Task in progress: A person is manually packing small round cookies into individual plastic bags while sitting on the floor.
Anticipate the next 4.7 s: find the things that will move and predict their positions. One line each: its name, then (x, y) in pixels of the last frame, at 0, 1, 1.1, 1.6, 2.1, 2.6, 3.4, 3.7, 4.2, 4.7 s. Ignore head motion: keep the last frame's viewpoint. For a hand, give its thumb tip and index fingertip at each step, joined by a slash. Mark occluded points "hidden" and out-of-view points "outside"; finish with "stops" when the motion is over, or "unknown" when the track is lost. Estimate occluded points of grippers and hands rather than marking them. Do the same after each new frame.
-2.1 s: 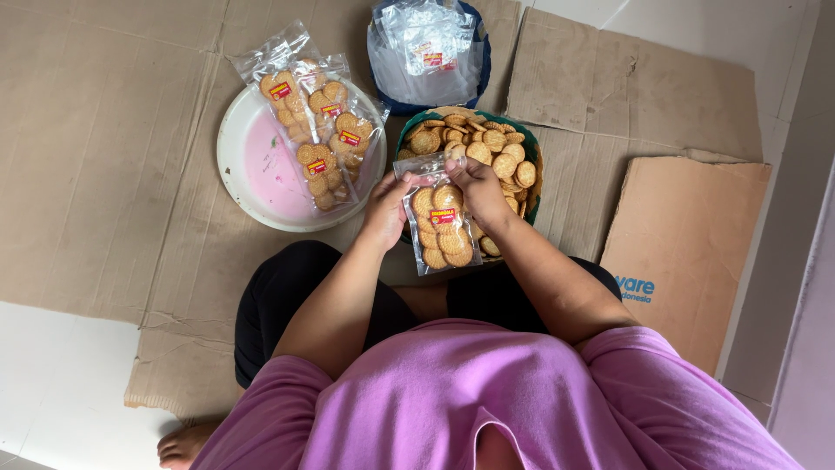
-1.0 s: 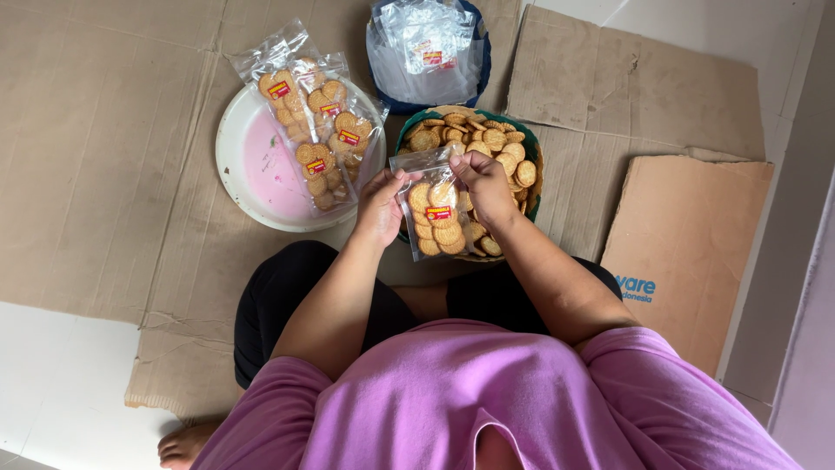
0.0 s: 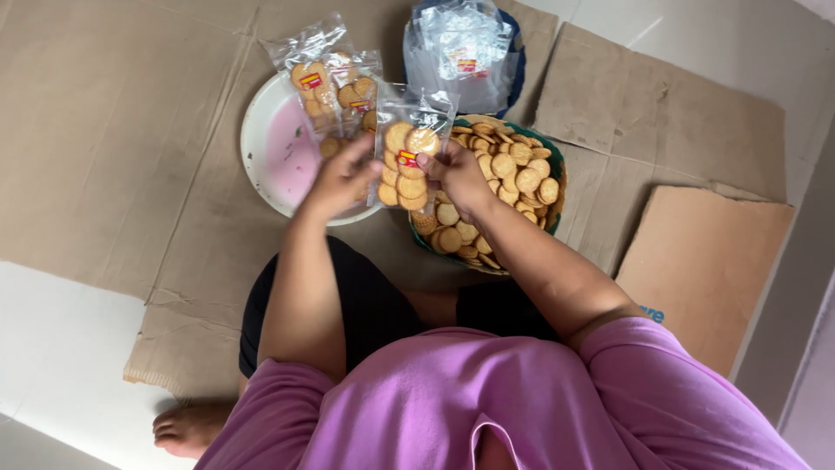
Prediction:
clear bag filled with cookies: (410, 154) (362, 178) (361, 179) (353, 177) (347, 181) (340, 182) (346, 176) (343, 182) (345, 165) (340, 153)
pile of bagged cookies: (337, 99) (323, 99) (320, 97) (319, 94) (324, 91) (328, 89) (328, 96) (334, 101) (330, 91) (334, 80)
left hand: (381, 167)/(370, 141) (351, 152)/(302, 127) (355, 149)/(309, 124) (314, 114)/(282, 107) (283, 83)/(270, 79) (246, 98)/(241, 89) (260, 83)/(273, 76) (248, 94)/(269, 82) (299, 109)/(297, 111) (308, 138)/(267, 132)
right hand: (414, 155)/(419, 155) (361, 139)/(387, 114) (357, 142)/(397, 104) (349, 137)/(372, 107) (344, 143)/(367, 100) (348, 131)/(370, 100) (333, 124)/(370, 89) (331, 124)/(373, 98) (344, 138)/(382, 134) (477, 168)/(480, 152)

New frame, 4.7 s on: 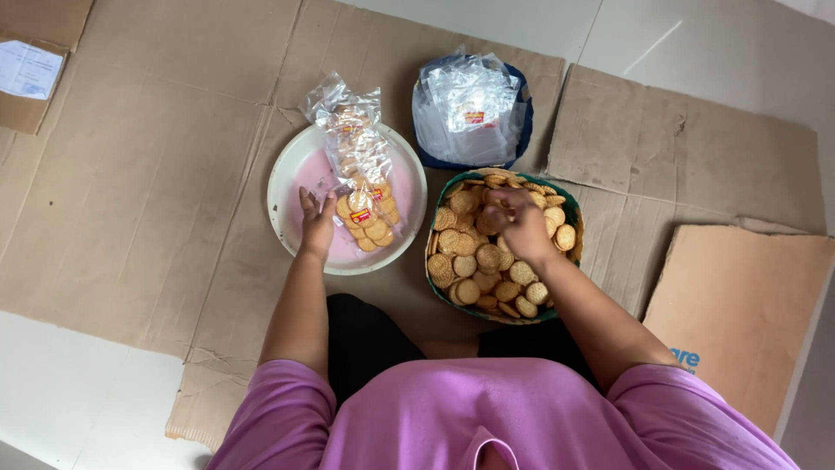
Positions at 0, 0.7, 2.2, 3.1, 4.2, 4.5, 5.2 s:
clear plastic bag with red label: (474, 115) (476, 107) (472, 248) (498, 277) (507, 247) (489, 267) (465, 263)
left hand: (333, 194)/(297, 192) (425, 245)/(420, 227) (436, 207)/(481, 201) (461, 217)/(502, 231) (427, 213)/(471, 209) (472, 235)/(502, 228) (452, 238)/(487, 231)
right hand: (488, 210)/(490, 195) (467, 145)/(497, 105) (499, 281)/(499, 259) (502, 247)/(507, 221) (536, 226)/(542, 220) (511, 247)/(518, 242) (502, 258)/(503, 240)

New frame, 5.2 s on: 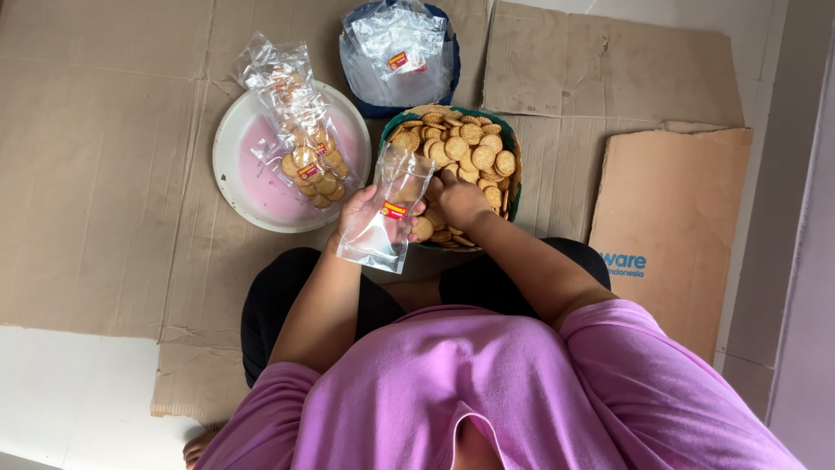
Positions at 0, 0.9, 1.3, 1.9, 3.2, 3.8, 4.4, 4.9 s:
clear plastic bag with red label: (389, 210) (404, 203) (415, 172) (406, 171) (411, 183) (414, 188) (419, 195) (420, 186)
small round cookie: hidden (429, 188) (427, 165) (395, 172) (402, 180) (408, 181) (408, 189) (402, 183)
small round cookie: hidden hidden hidden hidden (467, 160) (447, 181) (435, 200) (431, 193)
left hand: (372, 185)/(410, 175) (371, 158)/(420, 174) (398, 193)/(406, 165) (391, 207)/(380, 174) (394, 204)/(387, 176) (396, 204)/(391, 178) (407, 200)/(400, 188) (398, 195)/(399, 191)
right hand: (439, 205)/(438, 186) (435, 193)/(435, 177) (444, 169)/(446, 153) (470, 156)/(483, 141) (470, 161)/(483, 149) (454, 185)/(455, 167) (440, 208)/(427, 189) (449, 193)/(443, 174)

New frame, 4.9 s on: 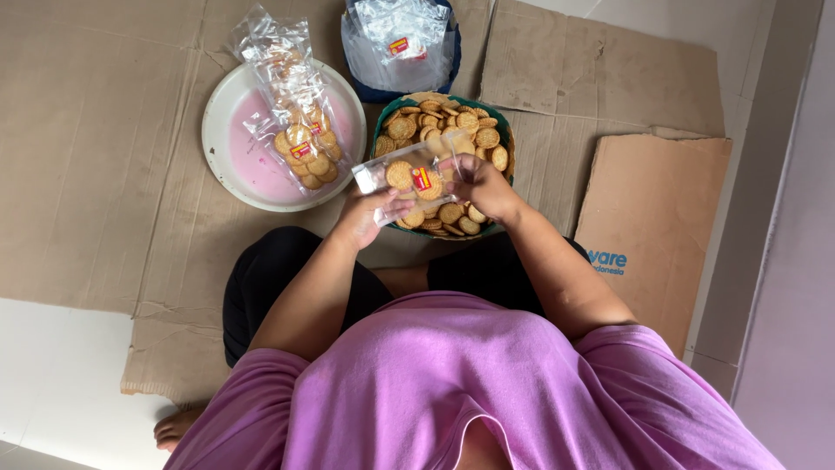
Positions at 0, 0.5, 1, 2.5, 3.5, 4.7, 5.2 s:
clear plastic bag with red label: (417, 179) (411, 179) (412, 182) (418, 195) (412, 191) (411, 188) (387, 156)
small round cookie: (399, 175) (391, 171) (389, 173) (397, 181) (392, 180) (379, 177) (355, 161)
small round cookie: (428, 187) (416, 188) (407, 193) (392, 206) (391, 204) (383, 201) (363, 184)
left hand: (395, 187)/(396, 183) (395, 190)/(387, 184) (396, 188)/(384, 174) (404, 197)/(400, 174) (406, 192)/(400, 176) (398, 187)/(396, 171) (364, 164)/(366, 149)
right hand: (445, 188)/(441, 168) (426, 203)/(427, 172) (428, 203)/(425, 187) (430, 230)/(422, 215) (432, 213)/(424, 206) (438, 217)/(415, 191) (430, 150)/(437, 152)

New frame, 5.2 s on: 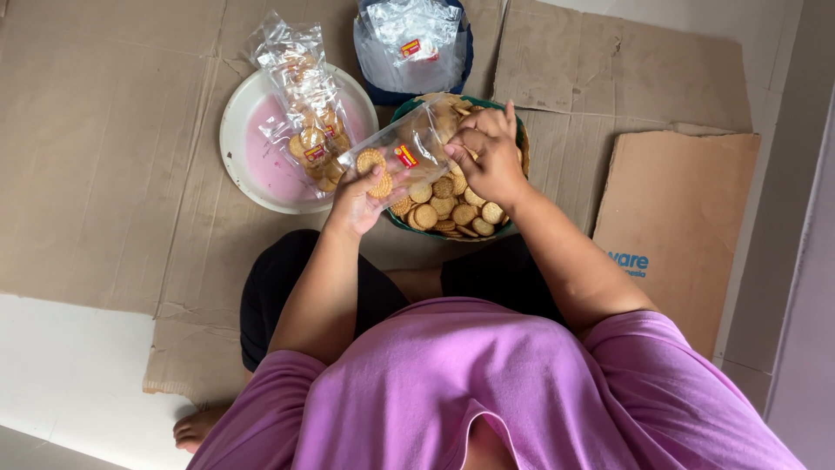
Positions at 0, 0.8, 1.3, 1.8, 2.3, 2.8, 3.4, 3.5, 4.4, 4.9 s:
clear plastic bag with red label: (402, 157) (405, 149) (416, 160) (418, 163) (420, 164) (420, 163) (436, 169) (435, 169) (432, 182) (428, 176)
small round cookie: (370, 162) (368, 158) (379, 163) (381, 166) (383, 165) (382, 162) (399, 167) (398, 166) (393, 173) (386, 170)
small round cookie: (378, 184) (377, 180) (385, 187) (387, 188) (388, 187) (388, 186) (404, 191) (401, 191) (395, 200) (391, 198)
small round cookie: hidden hidden (489, 162) (510, 132) (494, 133) (467, 152) (436, 180) (430, 177) (418, 195) (411, 190)
left hand: (379, 164)/(381, 150) (376, 164)/(374, 143) (386, 171)/(386, 145) (387, 173)/(389, 147) (390, 173)/(392, 146) (391, 171)/(392, 143) (410, 177)/(409, 150) (409, 176)/(409, 150) (414, 189)/(412, 154) (405, 181)/(405, 150)
right hand: (444, 149)/(452, 151) (435, 231)/(418, 219) (496, 161)/(495, 153) (520, 133)/(516, 130) (498, 147)/(514, 134) (479, 158)/(482, 132) (461, 184)/(458, 156) (460, 183)/(452, 162) (461, 200)/(440, 186) (464, 201)/(440, 184)

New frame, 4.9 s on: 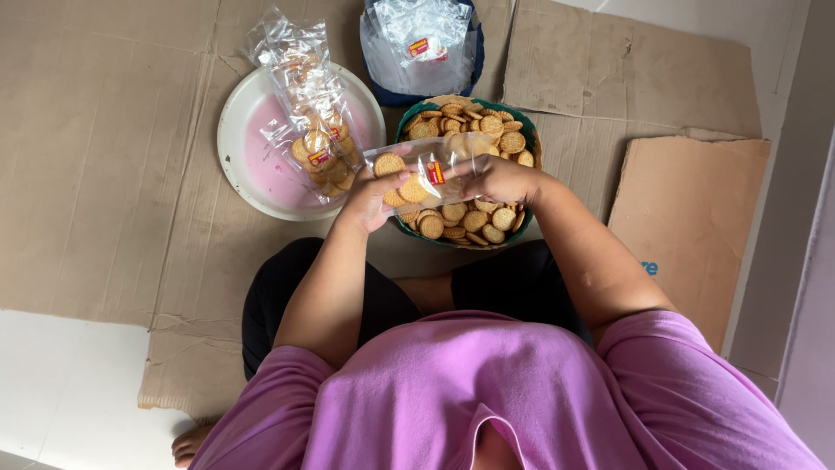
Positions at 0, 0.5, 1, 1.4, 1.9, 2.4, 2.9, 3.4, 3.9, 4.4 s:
clear plastic bag with red label: (431, 172) (431, 169) (418, 144) (404, 137) (406, 140) (419, 153) (418, 154) (425, 156) (426, 154) (439, 164)
small round cookie: (389, 166) (388, 166) (374, 151) (360, 148) (363, 151) (374, 153) (375, 154) (379, 155) (381, 154) (394, 160)
small round cookie: (394, 195) (395, 195) (383, 177) (373, 174) (375, 177) (383, 182) (383, 182) (386, 183) (389, 183) (401, 188)
small round cookie: (414, 187) (414, 185) (402, 166) (389, 162) (391, 164) (401, 172) (401, 173) (405, 173) (408, 172) (419, 180)
small round cookie: hidden hidden hidden hidden hidden (505, 143) (503, 126) (486, 140) (449, 150) (450, 169)
left hand: (409, 176)/(408, 146) (408, 188)/(405, 136) (389, 163)/(385, 131) (375, 154)/(369, 127) (379, 149)/(374, 134) (390, 168)/(387, 133) (388, 168)/(387, 131) (392, 169)/(392, 132) (397, 166)/(393, 130) (412, 176)/(410, 136)
right hand: (467, 198)/(442, 180) (469, 189)/(453, 188) (464, 145)/(468, 142) (483, 147)/(485, 133) (463, 192)/(464, 192) (511, 145)/(514, 126) (510, 127)/(528, 124) (492, 140)/(507, 131) (478, 162)/(490, 137) (459, 185)/(465, 160)

